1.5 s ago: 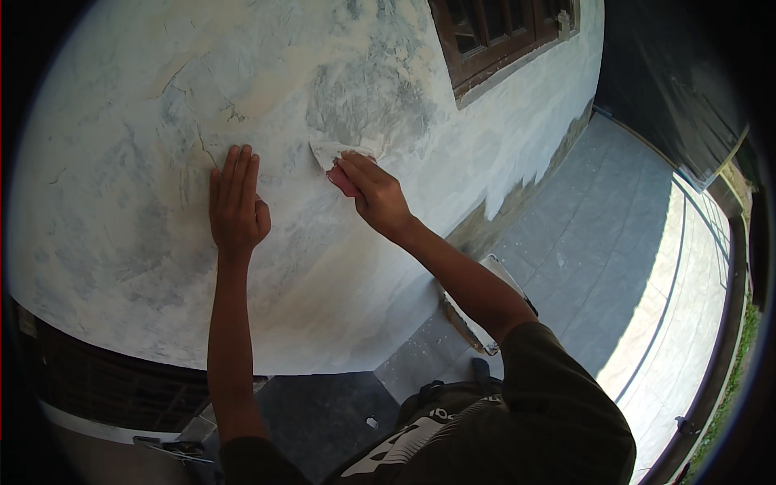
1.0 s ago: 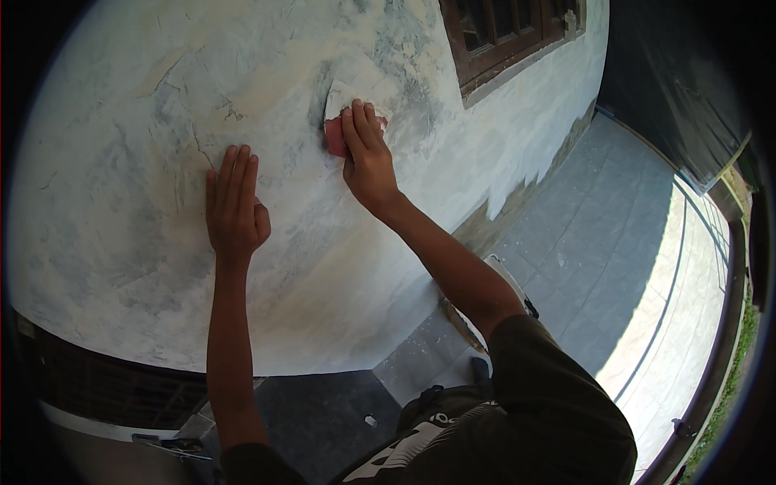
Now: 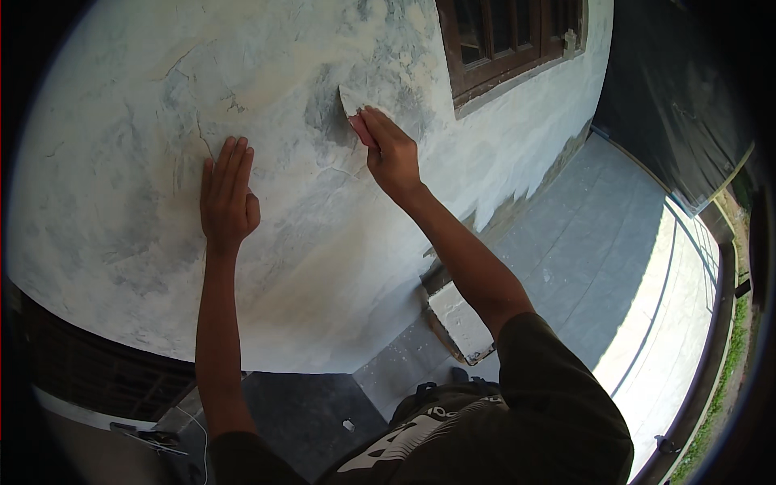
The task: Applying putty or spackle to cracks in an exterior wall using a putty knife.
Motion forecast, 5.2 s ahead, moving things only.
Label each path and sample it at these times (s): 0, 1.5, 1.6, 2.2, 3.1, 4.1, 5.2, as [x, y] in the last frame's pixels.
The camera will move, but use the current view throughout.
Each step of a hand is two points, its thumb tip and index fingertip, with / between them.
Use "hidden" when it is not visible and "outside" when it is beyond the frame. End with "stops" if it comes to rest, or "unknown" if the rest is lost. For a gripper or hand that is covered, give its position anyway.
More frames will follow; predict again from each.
red-handled putty knife: [359, 118] [349, 135] [344, 150] [334, 139] [352, 119] [350, 270] [392, 122]
right hand: [374, 137]/[363, 110] [360, 156]/[350, 127] [355, 172]/[343, 144] [343, 169]/[332, 137] [366, 142]/[354, 116] [358, 272]/[345, 261] [388, 144]/[386, 115]

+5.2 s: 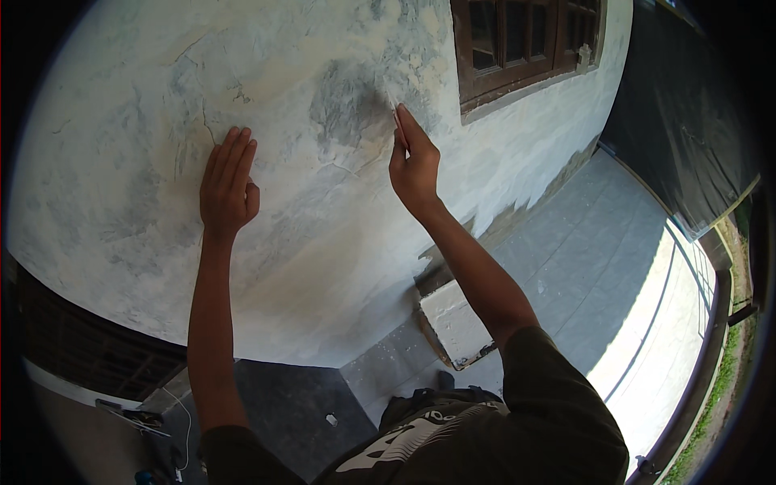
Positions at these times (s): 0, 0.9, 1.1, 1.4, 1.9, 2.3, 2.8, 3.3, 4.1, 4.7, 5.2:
red-handled putty knife: [398, 122] [379, 94] [363, 114] [359, 227] [323, 194] [373, 232] [378, 104] [424, 123] [414, 117] [350, 210] [330, 190]
right hand: [392, 144]/[391, 115] [390, 120]/[386, 89] [369, 145]/[364, 112] [368, 224]/[357, 206] [333, 220]/[320, 191] [380, 240]/[370, 227] [376, 129]/[374, 102] [414, 141]/[419, 121] [418, 137]/[417, 118] [367, 214]/[358, 191] [338, 213]/[331, 183]

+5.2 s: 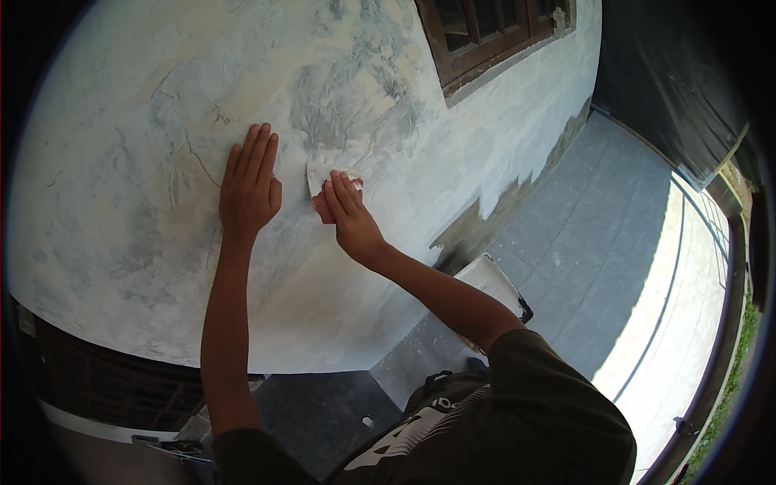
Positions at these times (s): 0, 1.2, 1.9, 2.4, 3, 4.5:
red-handled putty knife: [330, 193] [369, 195] [359, 244] [399, 96] [363, 199] [337, 170]
right hand: [342, 214]/[330, 186] [382, 207]/[362, 190] [380, 242]/[360, 228] [410, 120]/[403, 99] [380, 197]/[363, 178] [354, 191]/[336, 166]

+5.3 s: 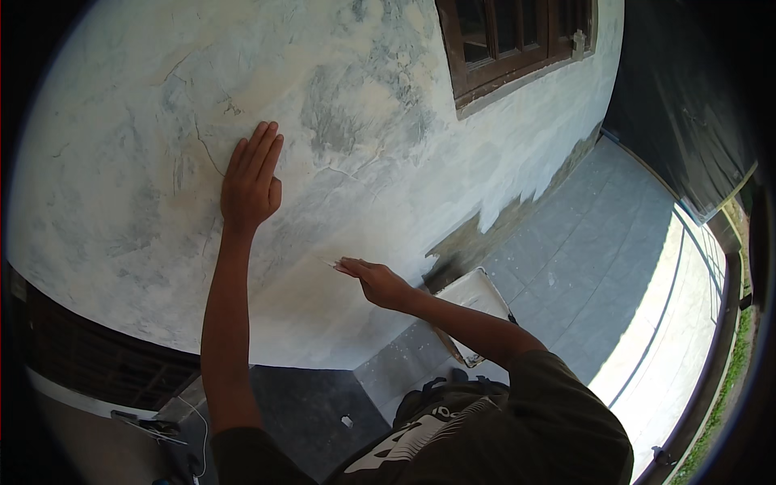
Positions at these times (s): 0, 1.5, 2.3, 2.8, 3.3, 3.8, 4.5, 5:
red-handled putty knife: [343, 267] [315, 226] [384, 112] [417, 117] [364, 289] [410, 96] [401, 112] [379, 271]
right hand: [360, 267]/[340, 251] [337, 244]/[319, 221] [393, 137]/[382, 108] [413, 143]/[411, 115] [376, 288]/[360, 277] [419, 121]/[414, 94] [401, 140]/[407, 107] [394, 275]/[379, 263]

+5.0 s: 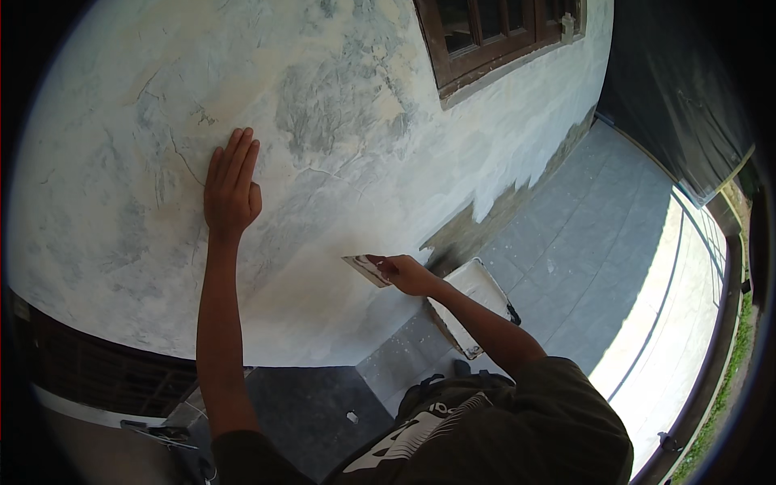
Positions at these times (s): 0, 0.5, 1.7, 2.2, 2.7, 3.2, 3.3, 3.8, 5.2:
red-handled putty knife: [370, 269] [392, 98] [374, 218] [389, 100] [401, 118] [377, 266] [387, 265] [372, 95] [376, 159]
right hand: [384, 273]/[369, 261] [401, 118]/[398, 98] [381, 234]/[374, 215] [396, 125]/[394, 99] [399, 145]/[401, 121] [393, 269]/[373, 254] [403, 270]/[386, 255] [396, 111]/[378, 85] [397, 178]/[385, 151]

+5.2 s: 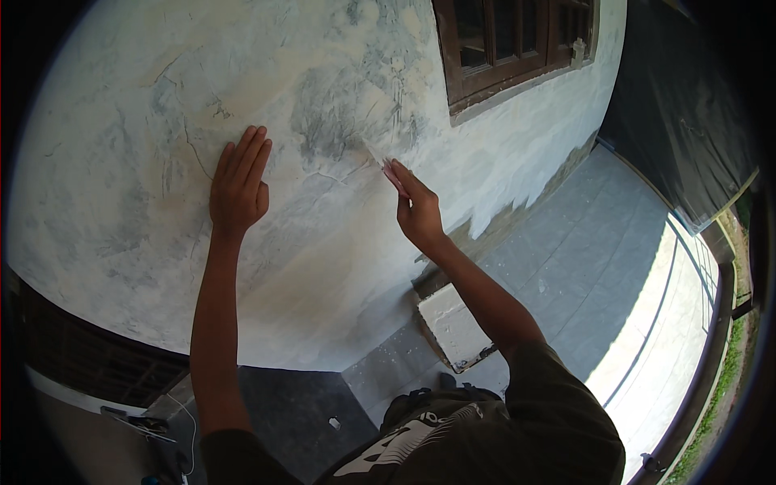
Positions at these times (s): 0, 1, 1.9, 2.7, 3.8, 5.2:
red-handled putty knife: [386, 169] [340, 141] [370, 113] [331, 137] [355, 138] [393, 177]
right hand: [404, 189]/[395, 161] [357, 162]/[346, 129] [391, 134]/[382, 106] [343, 162]/[334, 131] [365, 157]/[360, 130] [390, 196]/[394, 182]

